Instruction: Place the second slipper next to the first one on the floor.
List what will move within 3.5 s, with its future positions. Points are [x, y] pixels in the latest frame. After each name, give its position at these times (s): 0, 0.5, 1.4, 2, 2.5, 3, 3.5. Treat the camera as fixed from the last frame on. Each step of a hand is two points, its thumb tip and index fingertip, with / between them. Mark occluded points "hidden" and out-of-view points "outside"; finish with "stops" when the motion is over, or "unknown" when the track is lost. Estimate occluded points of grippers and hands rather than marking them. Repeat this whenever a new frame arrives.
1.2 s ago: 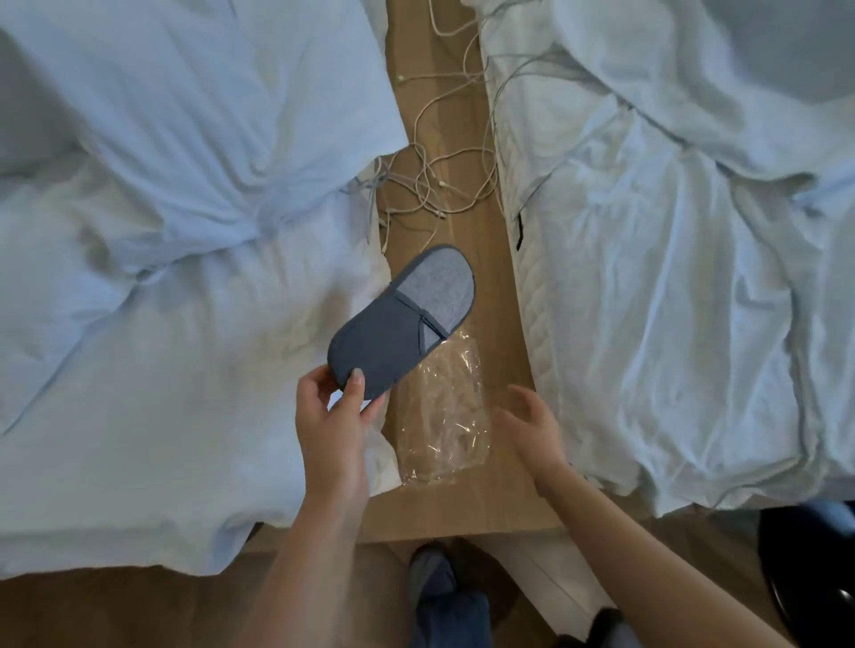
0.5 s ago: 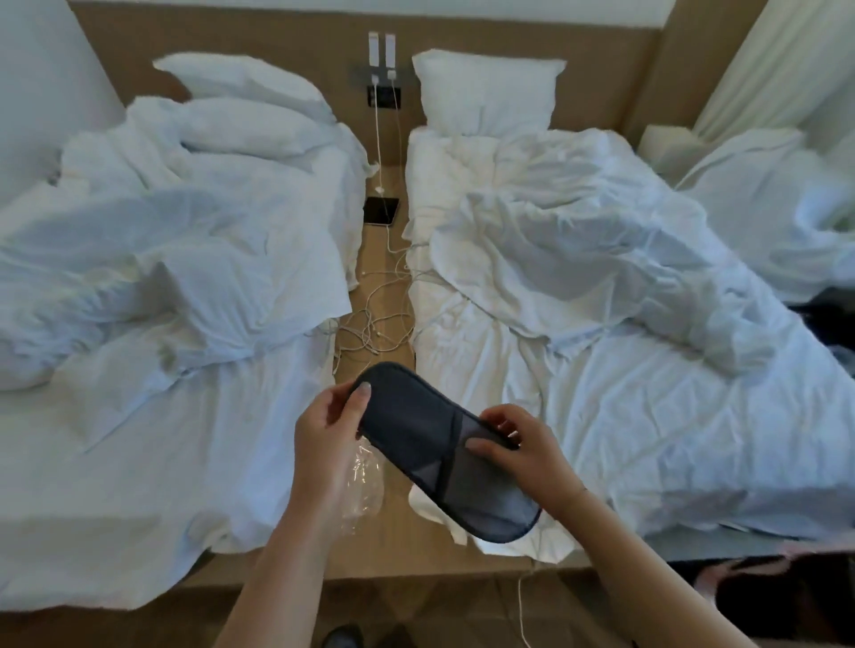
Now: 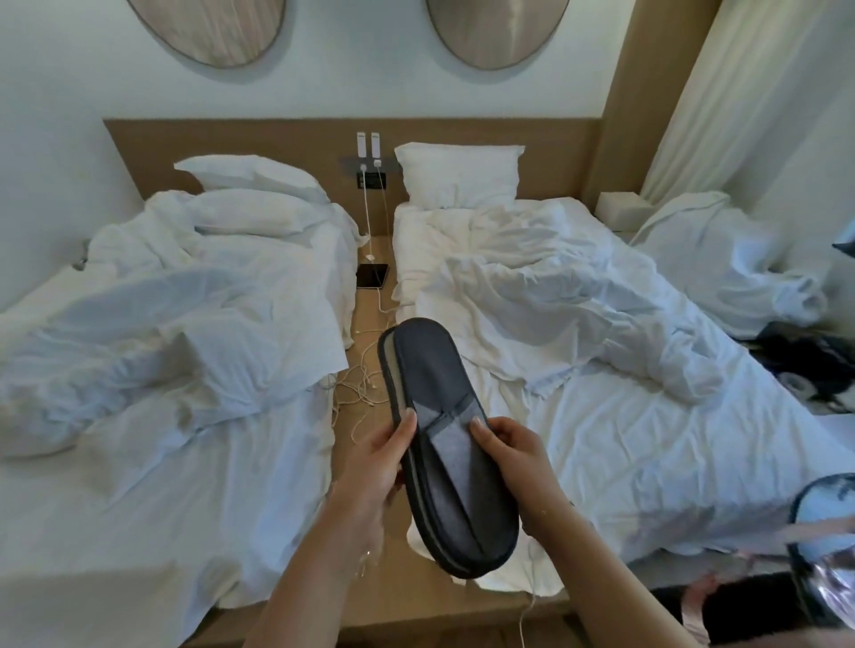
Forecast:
dark gray slipper: [454, 444] [458, 428] [491, 472] [537, 592] outside outside outside
dark gray slipper: [412, 461] [390, 432] [396, 463] [428, 586] outside outside outside
left hand: [418, 412]/[431, 414] [369, 394]/[410, 394] [381, 444]/[372, 441] [413, 581]/[406, 572] outside outside outside
right hand: [469, 420]/[465, 437] [471, 407]/[479, 395] [511, 458]/[517, 431] [557, 592]/[562, 575] outside outside outside

